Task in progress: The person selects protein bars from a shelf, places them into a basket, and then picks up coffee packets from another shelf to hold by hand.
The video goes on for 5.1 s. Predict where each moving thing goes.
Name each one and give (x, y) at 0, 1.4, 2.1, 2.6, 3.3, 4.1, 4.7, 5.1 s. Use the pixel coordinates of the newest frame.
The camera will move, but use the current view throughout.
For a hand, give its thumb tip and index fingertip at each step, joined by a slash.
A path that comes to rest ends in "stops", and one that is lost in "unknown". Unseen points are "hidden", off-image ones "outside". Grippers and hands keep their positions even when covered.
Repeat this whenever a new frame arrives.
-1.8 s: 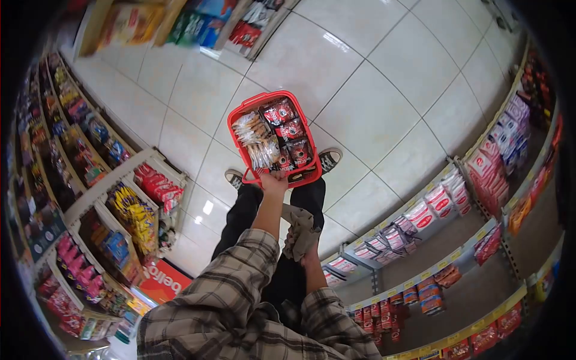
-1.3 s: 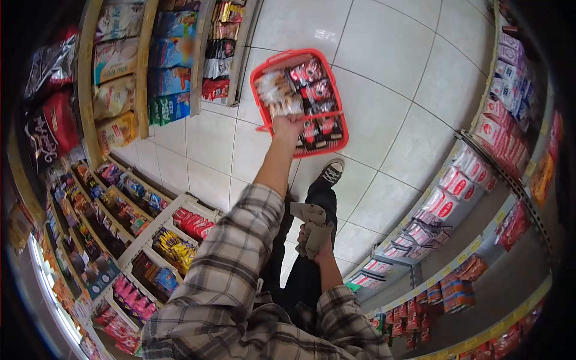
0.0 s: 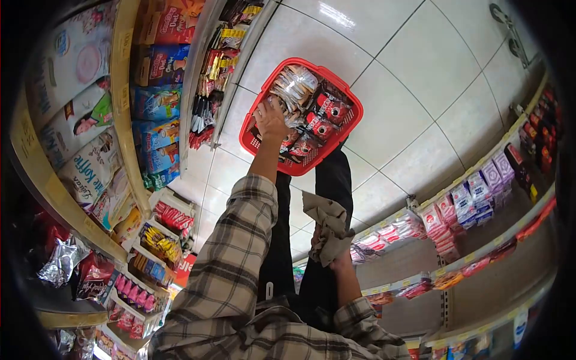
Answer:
grey cleaning cloth: (328, 228) outside outside hidden hidden hidden hidden hidden
bundle of white-orange coffee sachets: (284, 110) outside outside outside outside hidden hidden hidden
left hand: (291, 131)/(271, 98) outside/(183, 355) outside outside outside unknown
right hand: (339, 226)/(319, 228) outside unknown

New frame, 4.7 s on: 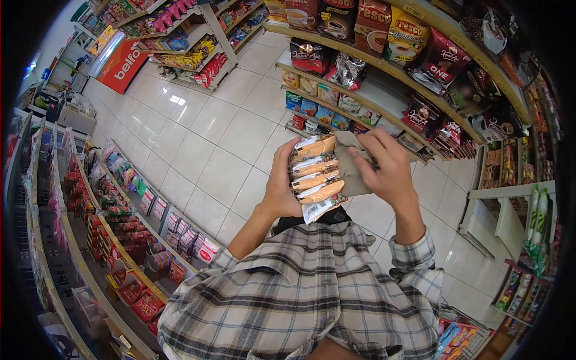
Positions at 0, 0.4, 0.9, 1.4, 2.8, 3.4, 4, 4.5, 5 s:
grey cleaning cloth: (353, 165) (338, 158) (327, 149) (328, 156) (333, 169) (318, 146) (337, 182) (345, 202) (339, 201)
bundle of white-orange coffee sachets: (316, 176) (314, 183) (306, 180) (307, 180) (305, 131) (283, 148) (282, 147) (327, 155) (314, 148)
left hand: (327, 203)/(300, 141) (324, 207)/(299, 147) (276, 175)/(293, 159) (317, 190)/(294, 153) (281, 129)/(311, 123) (257, 138)/(298, 135) (254, 147)/(292, 129) (302, 160)/(313, 136) (292, 149)/(307, 139)
right hand: (352, 156)/(359, 144) (335, 148)/(335, 135) (347, 136)/(336, 129) (340, 144)/(334, 141) (339, 159)/(339, 152) (312, 163)/(319, 148) (338, 174)/(341, 165) (341, 182)/(352, 151) (330, 194)/(350, 152)

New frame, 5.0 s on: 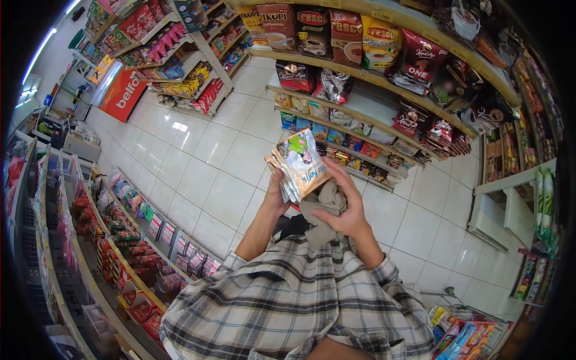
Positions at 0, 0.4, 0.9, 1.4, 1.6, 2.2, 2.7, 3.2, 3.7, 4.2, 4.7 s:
grey cleaning cloth: (322, 212) (329, 216) (356, 224) (347, 215) (357, 203) (352, 226) (232, 269) (246, 259) (263, 309) (279, 292) (244, 286)
bundle of white-orange coffee sachets: (298, 165) (306, 167) (326, 190) (321, 205) (310, 197) (278, 226) (238, 285) (243, 282) (239, 267) (248, 263) (239, 264)
left hand: (278, 168)/(295, 157) (307, 196)/(288, 144) (301, 199)/(313, 154) (314, 221)/(324, 182) (292, 217)/(311, 189) (285, 258)/(265, 190) (253, 295)/(238, 247) (246, 304)/(229, 255) (238, 278)/(238, 244) (225, 256)/(247, 245) (221, 260)/(248, 252)
right hand: (314, 207)/(328, 165) (345, 184)/(329, 180) (342, 214)/(346, 174) (337, 202)/(350, 177) (357, 189)/(376, 167) (374, 226)/(365, 211) (237, 276)/(241, 260) (240, 262)/(255, 252) (263, 311)/(270, 301) (279, 289)/(289, 280) (248, 284)/(257, 283)

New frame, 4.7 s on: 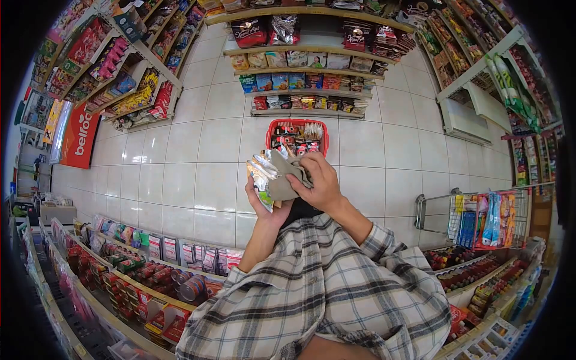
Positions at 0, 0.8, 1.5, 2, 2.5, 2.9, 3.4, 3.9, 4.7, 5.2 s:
grey cleaning cloth: (288, 176) (295, 166) (355, 182) hidden hidden hidden hidden hidden (281, 157) (293, 154)
bundle of white-orange coffee sachets: (267, 176) (256, 179) (221, 110) (219, 69) (223, 37) (226, 41) (225, 42) (227, 44) hidden hidden
left hand: (247, 178)/(271, 163) (229, 183)/(253, 162) (218, 111)/(218, 105) (224, 68)/(209, 64) (226, 42)/(217, 28) (228, 45)/(221, 34) (226, 46)/(219, 33) (230, 52)/(218, 37) (289, 124)/(288, 117) (323, 134)/(307, 125)
right hand: (291, 176)/(302, 160) (298, 168)/(309, 154) (353, 171)/(362, 170) (343, 189)/(348, 195) (317, 156)/(321, 170) (294, 159)/(297, 172) (289, 164)/(291, 173) (280, 152)/(284, 163) (295, 158)/(291, 158) (300, 156)/(297, 157)

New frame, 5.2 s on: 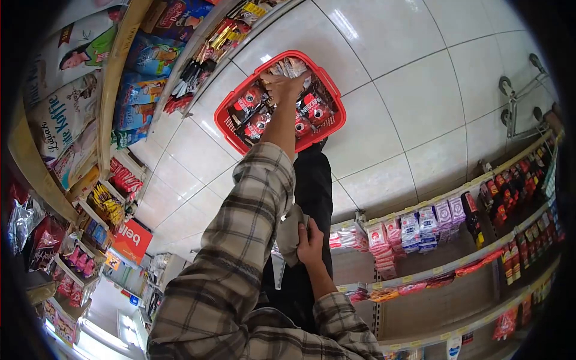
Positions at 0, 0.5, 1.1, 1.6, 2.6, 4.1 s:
grey cleaning cloth: (290, 234) (287, 230) hidden outside outside outside
bundle of white-orange coffee sachets: (288, 70) (227, 177) outside outside (155, 352) (163, 357)
left hand: (309, 75)/(265, 79) (235, 203)/(202, 157) outside outside (154, 354)/(145, 347) (166, 359)/(153, 355)

